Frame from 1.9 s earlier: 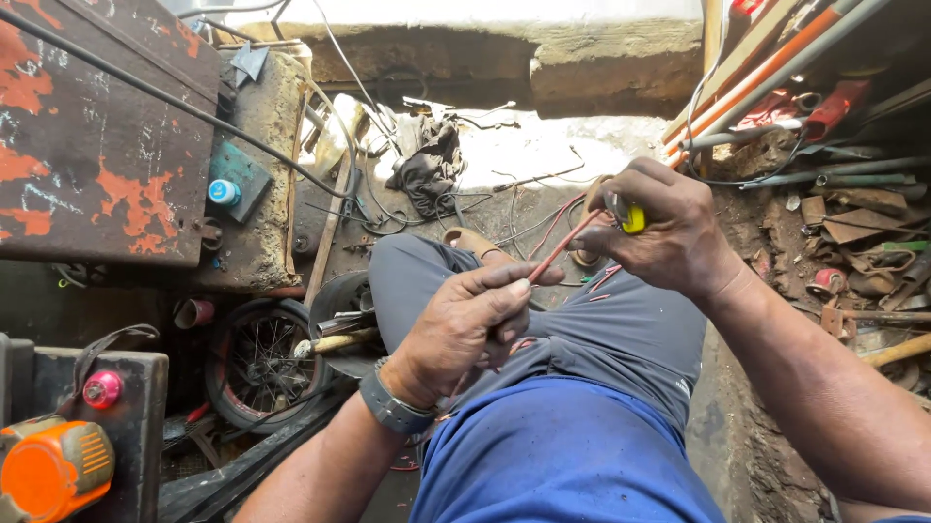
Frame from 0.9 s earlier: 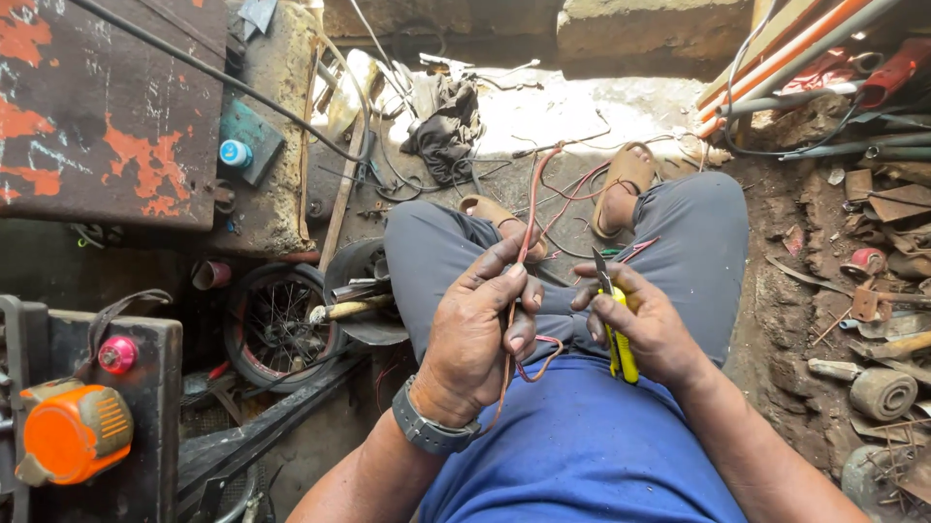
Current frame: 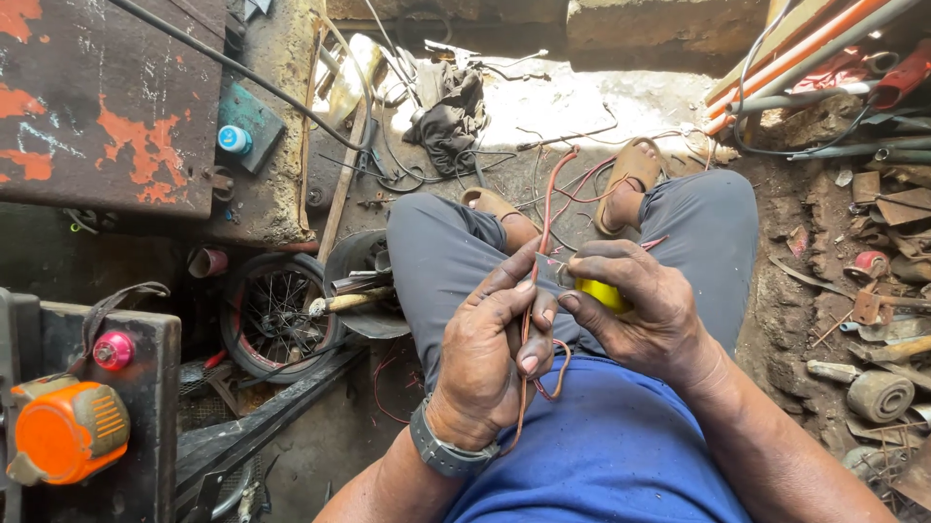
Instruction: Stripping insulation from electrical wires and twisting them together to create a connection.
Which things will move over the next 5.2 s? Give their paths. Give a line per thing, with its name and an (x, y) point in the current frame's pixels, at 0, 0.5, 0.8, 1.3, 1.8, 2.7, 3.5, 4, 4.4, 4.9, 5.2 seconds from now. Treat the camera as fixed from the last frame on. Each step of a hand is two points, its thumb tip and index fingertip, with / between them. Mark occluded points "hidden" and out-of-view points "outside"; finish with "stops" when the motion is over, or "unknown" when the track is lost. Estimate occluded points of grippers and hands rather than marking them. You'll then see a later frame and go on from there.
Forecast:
yellow utility knife: (599, 292) (606, 299) (608, 296) (610, 284) (664, 248) (618, 299) (618, 272) (675, 211) (627, 245) (589, 229) (540, 219)
red insulated copper wire: (528, 302) (537, 318) (535, 321) (533, 315) (527, 315) (541, 325) (539, 315) (520, 322) (540, 328) (505, 307) (471, 313)
left hand: (529, 286)/(543, 239) (539, 301)/(557, 242) (540, 301)/(559, 242) (538, 304)/(550, 247) (529, 309)/(558, 265) (546, 313)/(564, 253) (537, 322)/(558, 261) (515, 321)/(538, 261) (534, 336)/(561, 276) (504, 292)/(524, 236) (462, 301)/(483, 243)
right hand: (562, 297)/(570, 266) (570, 296)/(567, 279) (571, 289)/(568, 274) (574, 280)/(571, 263) (633, 235)/(654, 209) (575, 310)/(577, 277) (586, 264)/(585, 239) (647, 193)/(652, 173) (649, 217)/(642, 181) (579, 200)/(577, 186) (506, 182)/(508, 176)

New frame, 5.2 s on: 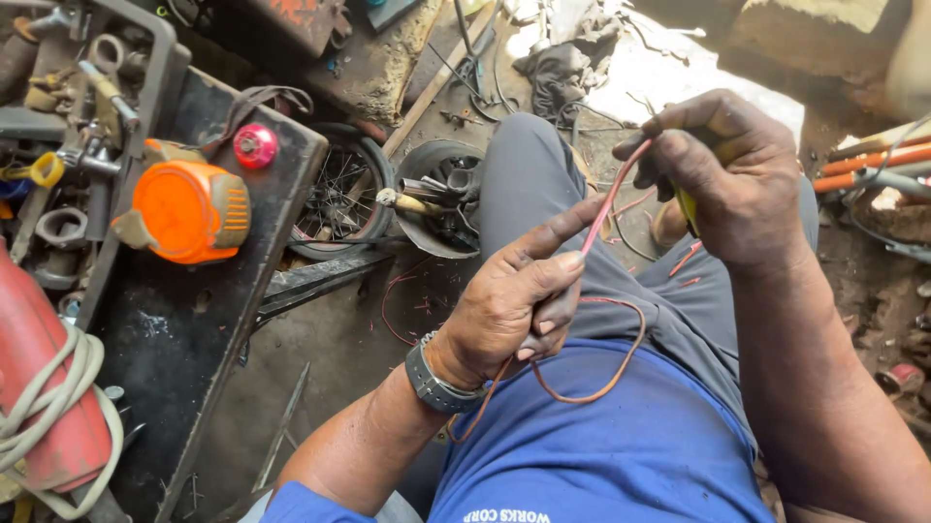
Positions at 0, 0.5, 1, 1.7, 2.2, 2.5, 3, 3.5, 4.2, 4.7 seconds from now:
yellow utility knife: (682, 189) (561, 195) (601, 198) (616, 250) (632, 245) (634, 238) (723, 149) (629, 253) (704, 171) (657, 205)
red insulated copper wire: (573, 273) (465, 255) (487, 262) (541, 278) (563, 271) (566, 269) (575, 310) (559, 291) (596, 341) (571, 307)
left hand: (577, 259)/(607, 200) (468, 242)/(481, 188) (490, 252)/(507, 188) (544, 276)/(564, 203) (568, 270)/(587, 203) (570, 268)/(581, 203) (574, 310)/(597, 238) (562, 291)/(576, 219) (588, 357)/(611, 263) (578, 314)/(597, 245)
right hand: (661, 137)/(656, 132) (542, 160)/(535, 147) (595, 201)/(589, 185) (583, 248)/(585, 226) (603, 246)/(610, 218) (606, 236)/(610, 211) (719, 142)/(719, 138) (597, 255)/(603, 225) (689, 162)/(686, 158) (666, 173)/(633, 152)

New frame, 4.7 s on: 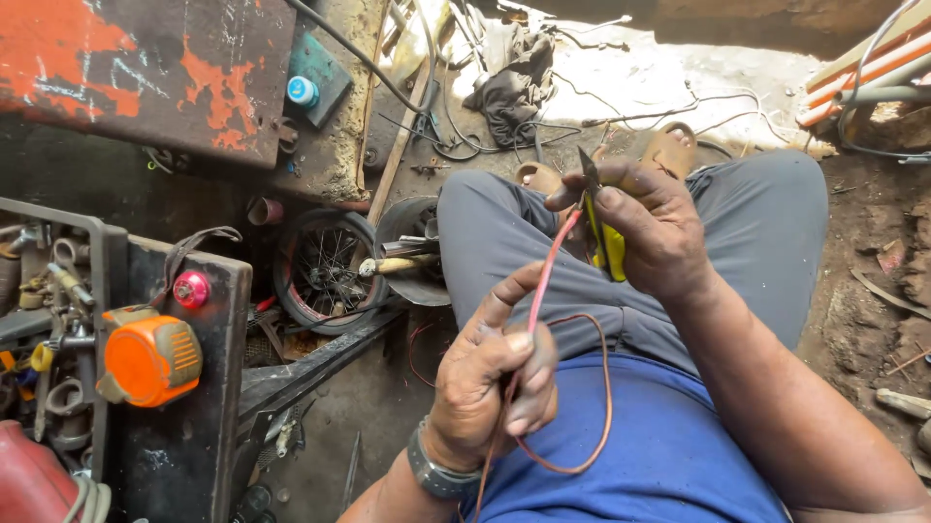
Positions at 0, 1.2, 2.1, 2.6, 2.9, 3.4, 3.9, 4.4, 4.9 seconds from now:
yellow utility knife: (604, 225) (580, 277) (572, 259) (653, 196) (577, 267) (581, 267) (581, 268) (622, 230) (581, 270)
red insulated copper wire: (529, 331) (519, 311) (505, 298) (500, 319) (516, 316) (519, 315) (520, 321) (509, 351) (512, 344)
left hand: (528, 338)/(548, 270) (518, 298)/(535, 241) (505, 297)/(513, 245) (501, 324)/(516, 253) (513, 317)/(524, 253) (515, 315)/(528, 252) (515, 318)/(528, 256) (511, 341)/(526, 260) (512, 340)/(523, 256)
right hand: (603, 195)/(575, 179) (548, 281)/(554, 262) (538, 263)/(545, 243) (637, 190)/(643, 180) (551, 274)/(553, 252) (549, 269)/(556, 248) (551, 269)/(561, 247) (614, 225)/(618, 217) (558, 278)/(561, 251)

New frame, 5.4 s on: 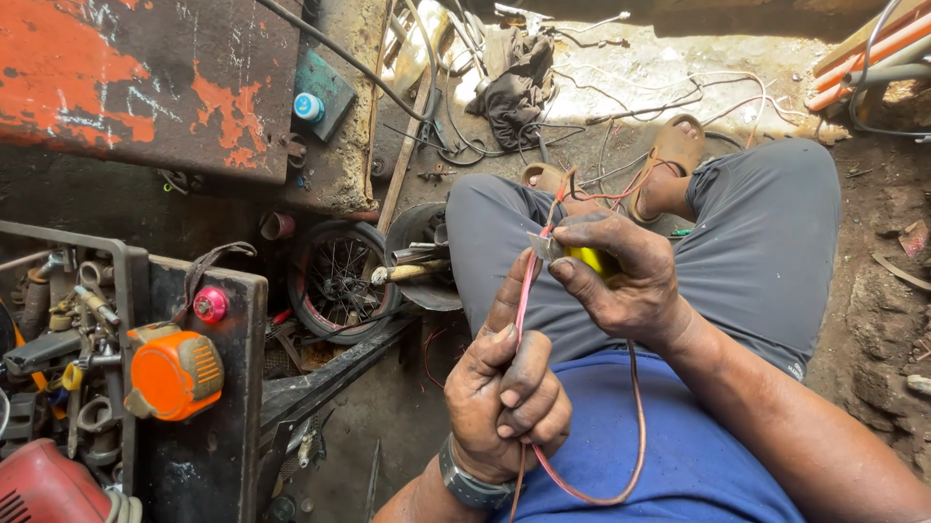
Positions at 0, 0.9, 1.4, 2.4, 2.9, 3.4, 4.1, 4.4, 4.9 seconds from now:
yellow utility knife: (585, 257) (590, 247) (590, 338) (644, 274) (604, 293) (617, 304) (676, 222) (662, 246) (625, 302)
red insulated copper wire: (518, 338) (522, 326) (505, 272) (542, 299) (547, 320) (559, 328) (568, 345) (556, 332) (559, 332)
left hand: (518, 336)/(525, 254) (514, 313)/(532, 249) (495, 209)/(492, 160) (544, 288)/(553, 242) (548, 313)/(558, 250) (566, 320)/(577, 260) (572, 359)/(587, 295) (558, 334)/(575, 275) (567, 329)/(580, 267)
right hand: (559, 264)/(560, 238) (577, 258)/(572, 239) (545, 352)/(541, 298) (627, 289)/(617, 231) (579, 303)/(576, 278) (586, 315)/(580, 288) (643, 225)/(648, 206) (639, 249)/(644, 229) (593, 312)/(595, 293)

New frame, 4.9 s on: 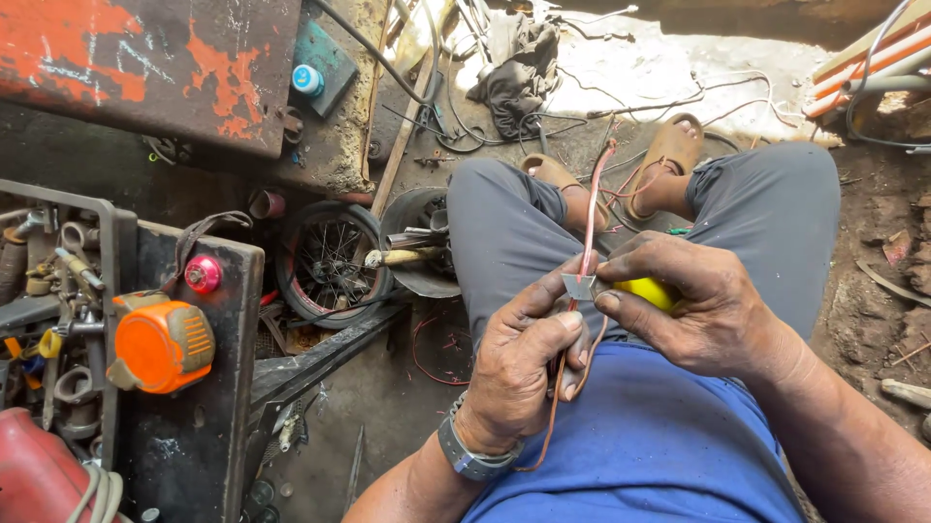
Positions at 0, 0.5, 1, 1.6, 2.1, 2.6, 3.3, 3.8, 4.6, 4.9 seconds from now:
yellow utility knife: (637, 292) (638, 273) (714, 219) (662, 351) (638, 367) (671, 290) (657, 192) (644, 191) (624, 298) (634, 285)
red insulated copper wire: (569, 320) (565, 311) (562, 303) (634, 277) (587, 317) (551, 243) (611, 303) (575, 292) (554, 293) (559, 296)
left hand: (578, 317)/(593, 255) (571, 313)/(587, 250) (566, 306)/(575, 249) (581, 216)/(586, 176) (558, 202)/(585, 197) (569, 232)/(604, 183) (614, 313)/(641, 267) (579, 295)/(601, 242) (552, 287)/(588, 236) (559, 295)/(591, 235)
right hand: (604, 301)/(607, 282) (601, 286)/(601, 270) (689, 227)/(684, 205) (634, 326)/(649, 356) (583, 373)/(618, 374) (629, 281)/(610, 265) (603, 202)/(612, 205) (585, 165)/(592, 176) (587, 294)/(580, 268) (598, 283)/(596, 259)

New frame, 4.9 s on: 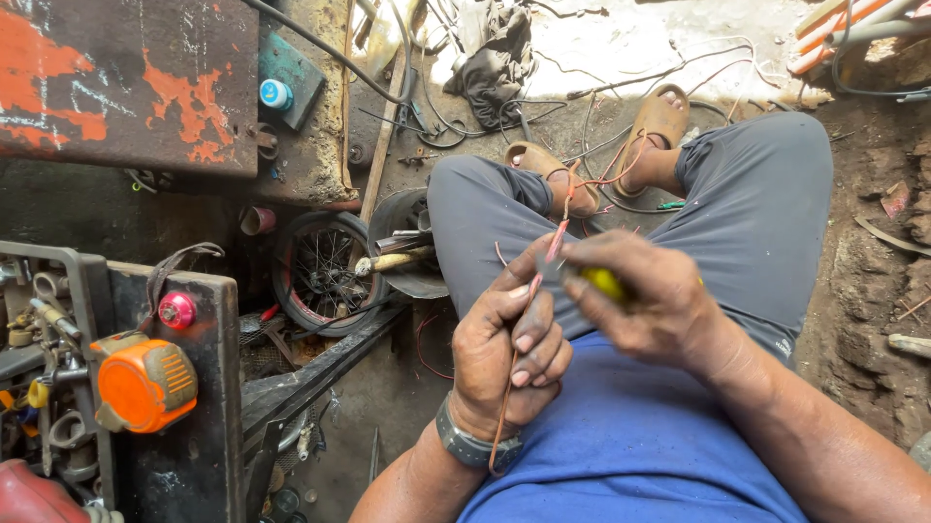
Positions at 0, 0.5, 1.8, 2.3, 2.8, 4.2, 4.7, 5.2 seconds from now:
yellow utility knife: (601, 280) (602, 287) (600, 271) (595, 268) (630, 269) (764, 363) (564, 318) (645, 209)
red insulated copper wire: (528, 298) (528, 302) (528, 316) (524, 321) (511, 298) (817, 298) (530, 257) (515, 218)
left hand: (527, 298)/(555, 233) (526, 309)/(558, 243) (525, 329)/(546, 258) (522, 330)/(541, 263) (506, 290)/(545, 229) (393, 177)/(402, 193) (452, 140)/(489, 144) (514, 196)/(523, 138)
right hand: (566, 281)/(560, 258) (571, 292)/(570, 262) (573, 284)/(572, 259) (572, 279)/(567, 263) (596, 280)/(593, 252) (805, 344)/(780, 362) (522, 317)/(540, 320) (626, 147)/(616, 117)

